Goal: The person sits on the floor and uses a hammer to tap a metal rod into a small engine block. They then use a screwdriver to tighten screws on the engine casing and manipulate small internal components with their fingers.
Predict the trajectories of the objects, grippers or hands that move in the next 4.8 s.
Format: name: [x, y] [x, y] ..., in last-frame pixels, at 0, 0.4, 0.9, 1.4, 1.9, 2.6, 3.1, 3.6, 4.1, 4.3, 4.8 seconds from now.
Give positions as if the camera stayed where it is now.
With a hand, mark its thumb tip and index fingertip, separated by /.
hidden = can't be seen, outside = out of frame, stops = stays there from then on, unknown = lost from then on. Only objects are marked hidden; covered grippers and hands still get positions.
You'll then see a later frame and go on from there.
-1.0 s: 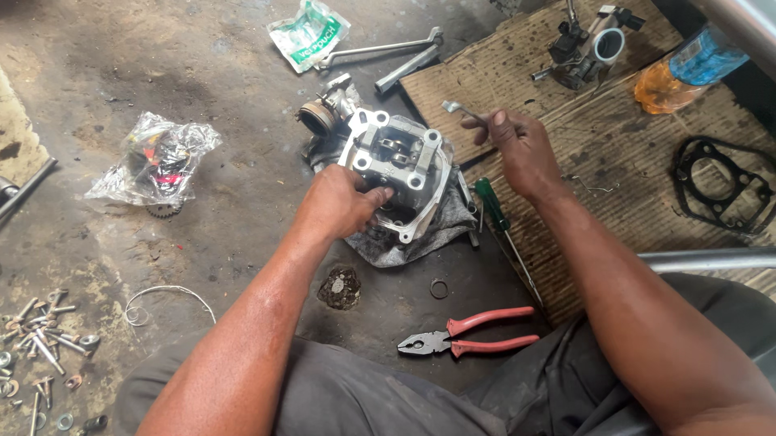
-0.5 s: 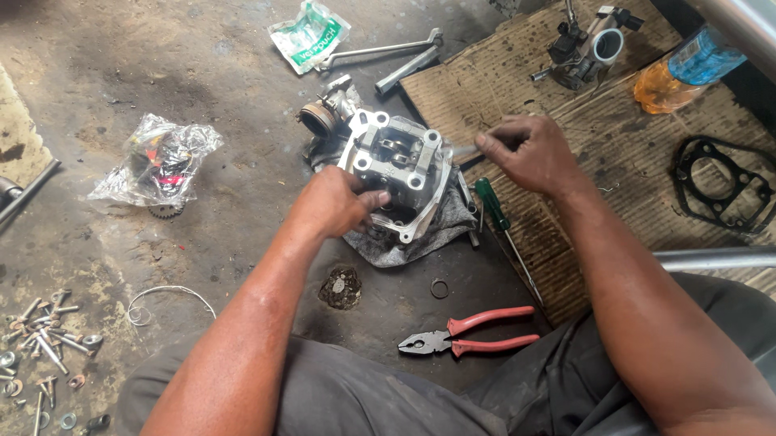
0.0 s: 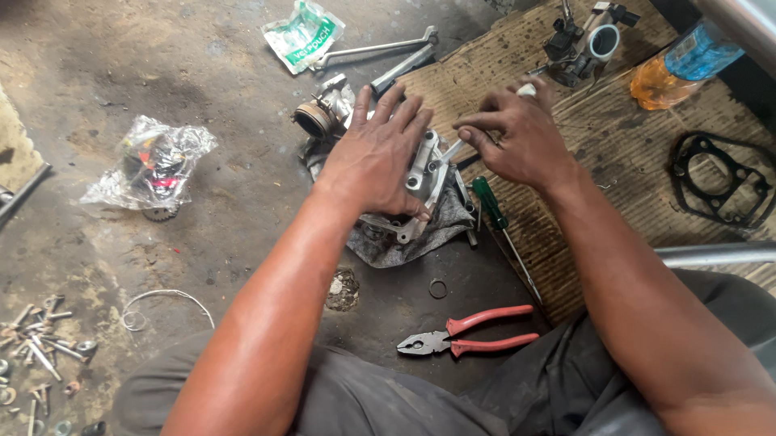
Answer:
silver ring spanner: [480, 125] [472, 119] [492, 150] [486, 113] [436, 193] [436, 193] [460, 129] [466, 110] [485, 133] [481, 148] [474, 127]
left hand: [432, 213]/[428, 101] [434, 182]/[413, 134] [432, 183]/[414, 142] [434, 177]/[411, 134] [440, 181]/[411, 136] [439, 174]/[411, 132] [433, 178]/[349, 133] [406, 199]/[362, 84] [347, 184]/[431, 176] [335, 170]/[401, 119] [434, 194]/[403, 113]
right hand: [462, 137]/[462, 132] [455, 149]/[466, 122] [449, 158]/[481, 130] [466, 160]/[495, 134] [438, 179]/[439, 163] [435, 179]/[436, 164] [452, 139]/[455, 147] [456, 124]/[444, 143] [484, 122]/[492, 144] [473, 144]/[483, 145] [456, 138]/[465, 132]

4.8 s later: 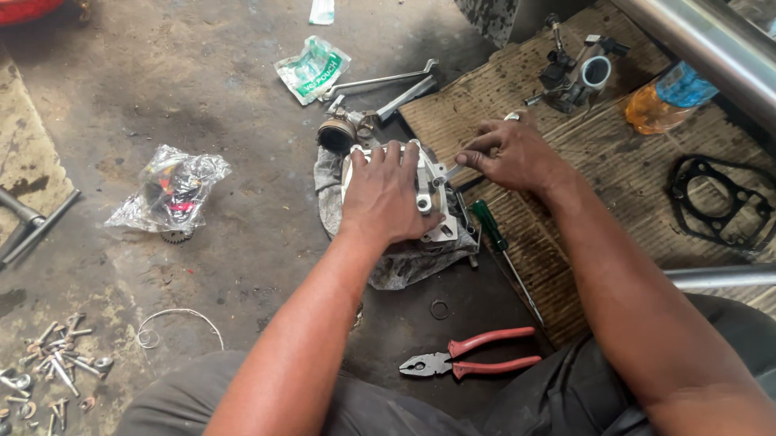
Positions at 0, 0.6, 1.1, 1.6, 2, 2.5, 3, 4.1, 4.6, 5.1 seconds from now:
aluminium engine cylinder head: [400, 194] [401, 188] [402, 191] [404, 198] [405, 199] [403, 193] [401, 191] [423, 209] [411, 195] [407, 193]
silver ring spanner: [475, 151] [483, 172] [477, 176] [471, 178] [473, 175] [475, 188] hidden [525, 285] stops
hammer with steel pipe handle: [694, 277] [694, 277] [694, 277] [694, 277] [694, 277] [694, 277] [694, 277] outside [336, 14] [336, 14]
left hand: [437, 216]/[406, 139] [438, 206]/[403, 141] [439, 208]/[403, 154] [443, 214]/[410, 158] [440, 217]/[406, 158] [441, 212]/[405, 155] [418, 245]/[402, 154] [441, 266]/[434, 175] [366, 213]/[362, 189] [359, 202]/[357, 188]
right hand: [458, 162]/[467, 155] [465, 164]/[470, 163] [473, 179]/[496, 176] [484, 180]/[505, 172] [475, 192]/[502, 189] [482, 190]/[511, 196] [570, 248]/[568, 210] [368, 18]/outside [463, 202]/[459, 183] [454, 193]/[451, 178]

